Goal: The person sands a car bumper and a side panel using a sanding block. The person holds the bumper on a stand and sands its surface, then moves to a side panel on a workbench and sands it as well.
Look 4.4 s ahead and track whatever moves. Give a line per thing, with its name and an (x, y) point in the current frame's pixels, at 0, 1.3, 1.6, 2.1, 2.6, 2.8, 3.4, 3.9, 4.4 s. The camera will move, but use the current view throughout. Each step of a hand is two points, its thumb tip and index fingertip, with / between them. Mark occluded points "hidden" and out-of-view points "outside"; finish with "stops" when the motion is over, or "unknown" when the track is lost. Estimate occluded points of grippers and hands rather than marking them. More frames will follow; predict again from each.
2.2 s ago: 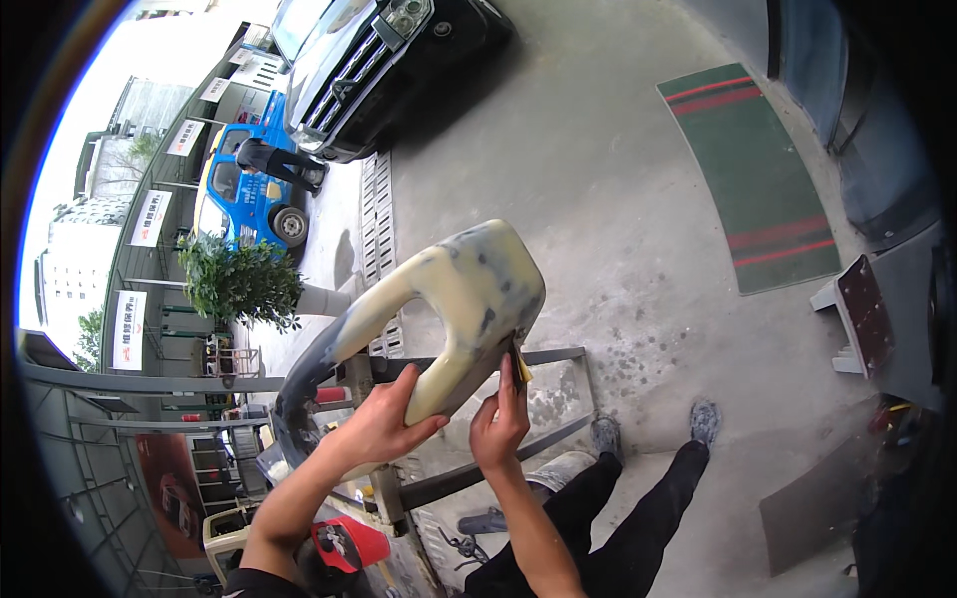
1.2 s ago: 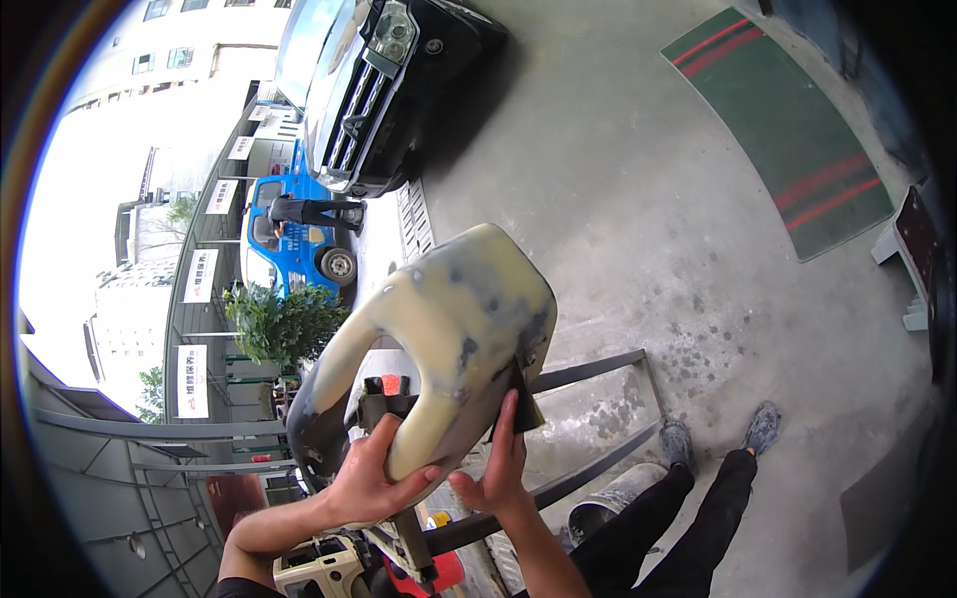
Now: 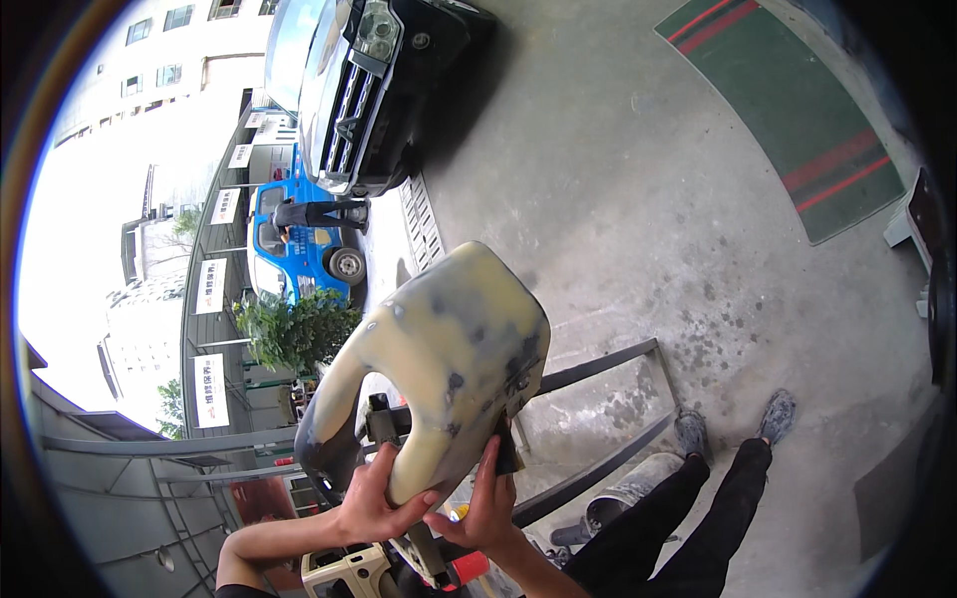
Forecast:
black sandpaper with yellow sanding block: (507, 447) (517, 409) (524, 406) (531, 397) (530, 401) (514, 416) (509, 424) (496, 435) (518, 422)
right hand: (419, 509)/(499, 426) (441, 510)/(503, 391) (433, 508)/(511, 389) (446, 502)/(521, 385) (514, 423)/(590, 397) (512, 419)/(526, 387) (510, 422)/(515, 394) (490, 426)/(503, 403) (528, 421)/(531, 389)

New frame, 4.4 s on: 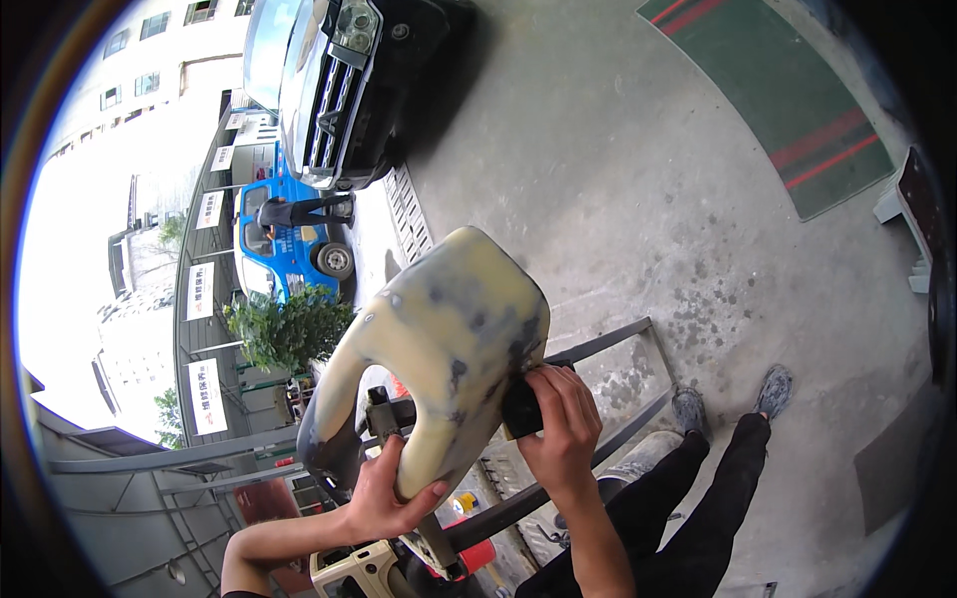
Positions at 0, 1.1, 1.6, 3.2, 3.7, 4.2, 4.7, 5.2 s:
black sandpaper with yellow sanding block: (522, 407) (500, 427) (530, 400) (523, 395) (528, 391) (536, 386) (501, 423) (515, 400)
right hand: (532, 406)/(533, 373) (514, 425)/(499, 399) (537, 404)/(533, 370) (524, 413)/(514, 378) (535, 405)/(523, 372) (532, 406)/(527, 370) (518, 421)/(508, 386) (524, 418)/(513, 382)

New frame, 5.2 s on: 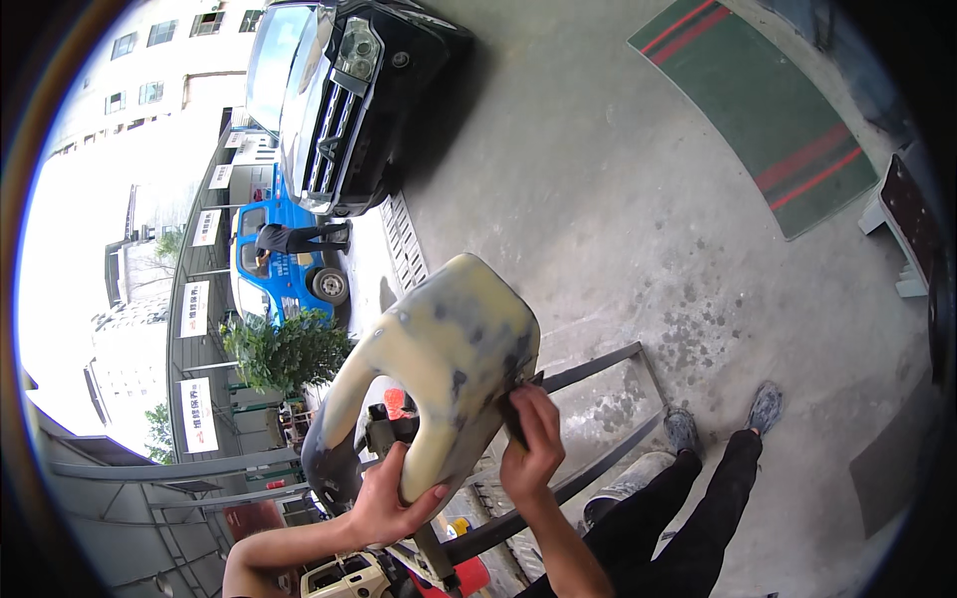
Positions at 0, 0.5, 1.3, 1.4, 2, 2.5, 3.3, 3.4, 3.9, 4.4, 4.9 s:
black sandpaper with yellow sanding block: (513, 416) (517, 415) (489, 434) (524, 407) (529, 402) (515, 417) (558, 381) (573, 393) (545, 359) (546, 354) (552, 359)
right hand: (521, 433)/(511, 398) (512, 432)/(514, 393) (503, 436)/(505, 399) (525, 422)/(525, 384) (525, 420)/(520, 387) (522, 426)/(514, 392) (570, 390)/(569, 372) (583, 388)/(596, 369) (526, 367)/(564, 346) (536, 369)/(552, 351) (534, 370)/(541, 364)

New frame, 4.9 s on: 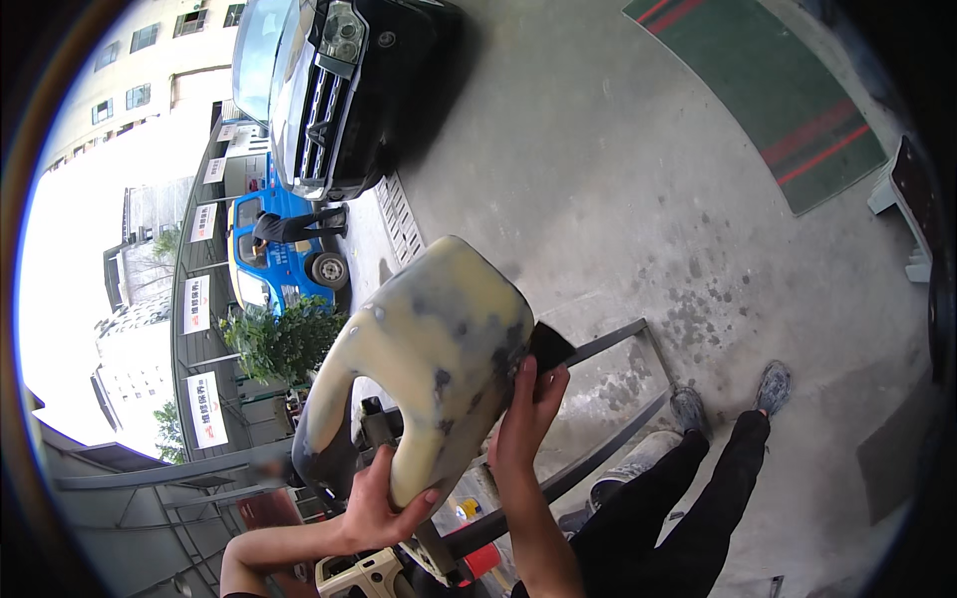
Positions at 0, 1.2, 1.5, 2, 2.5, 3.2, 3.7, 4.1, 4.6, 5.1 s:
black sandpaper with yellow sanding block: (549, 347) (553, 329) (558, 335) (541, 365) (547, 344) (539, 370) (546, 337) (539, 356) (544, 330) (546, 340)

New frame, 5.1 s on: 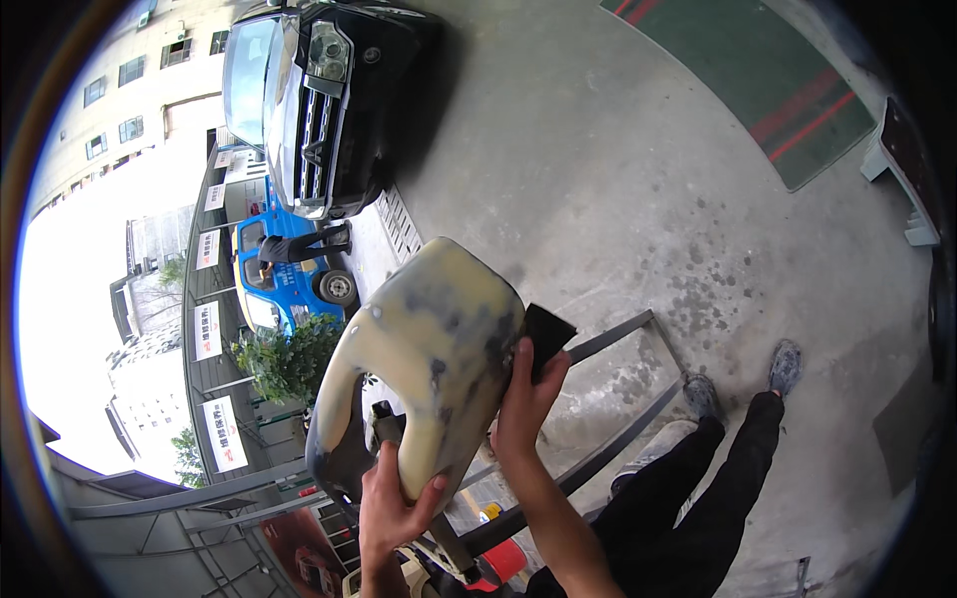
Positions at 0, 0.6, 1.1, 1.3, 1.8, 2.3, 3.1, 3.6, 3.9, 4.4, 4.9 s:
black sandpaper with yellow sanding block: (546, 335) (546, 343) (537, 342) (529, 314) (527, 326) (530, 335) (532, 319) (544, 339) (546, 344) (539, 334) (527, 324)
right hand: (527, 339)/(537, 341) (525, 344)/(538, 346) (518, 347)/(538, 332) (516, 333)/(540, 311) (507, 343)/(534, 302) (512, 349)/(535, 309) (508, 346)/(533, 310) (515, 351)/(533, 305) (515, 356)/(533, 314) (514, 345)/(526, 308) (509, 341)/(519, 303)

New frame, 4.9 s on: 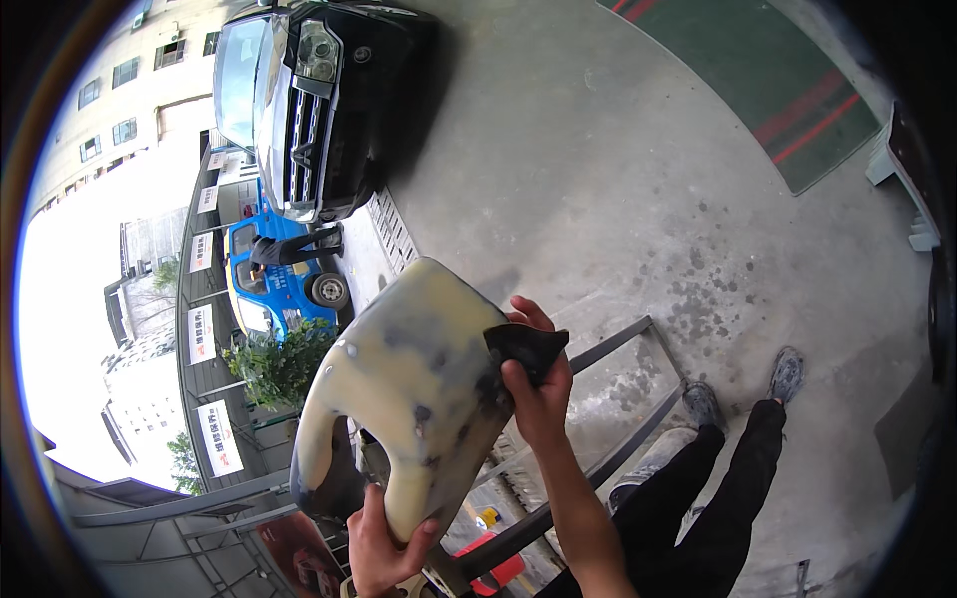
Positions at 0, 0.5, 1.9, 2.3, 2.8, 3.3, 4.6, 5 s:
black sandpaper with yellow sanding block: (526, 348) (539, 373) (537, 344) (539, 376) (552, 347) (554, 334) (538, 362) (543, 305)
right hand: (506, 367)/(518, 324) (508, 375)/(518, 337) (506, 366)/(521, 314) (514, 379)/(539, 345) (526, 363)/(528, 344) (533, 356)/(527, 334) (514, 375)/(515, 354) (534, 317)/(527, 303)

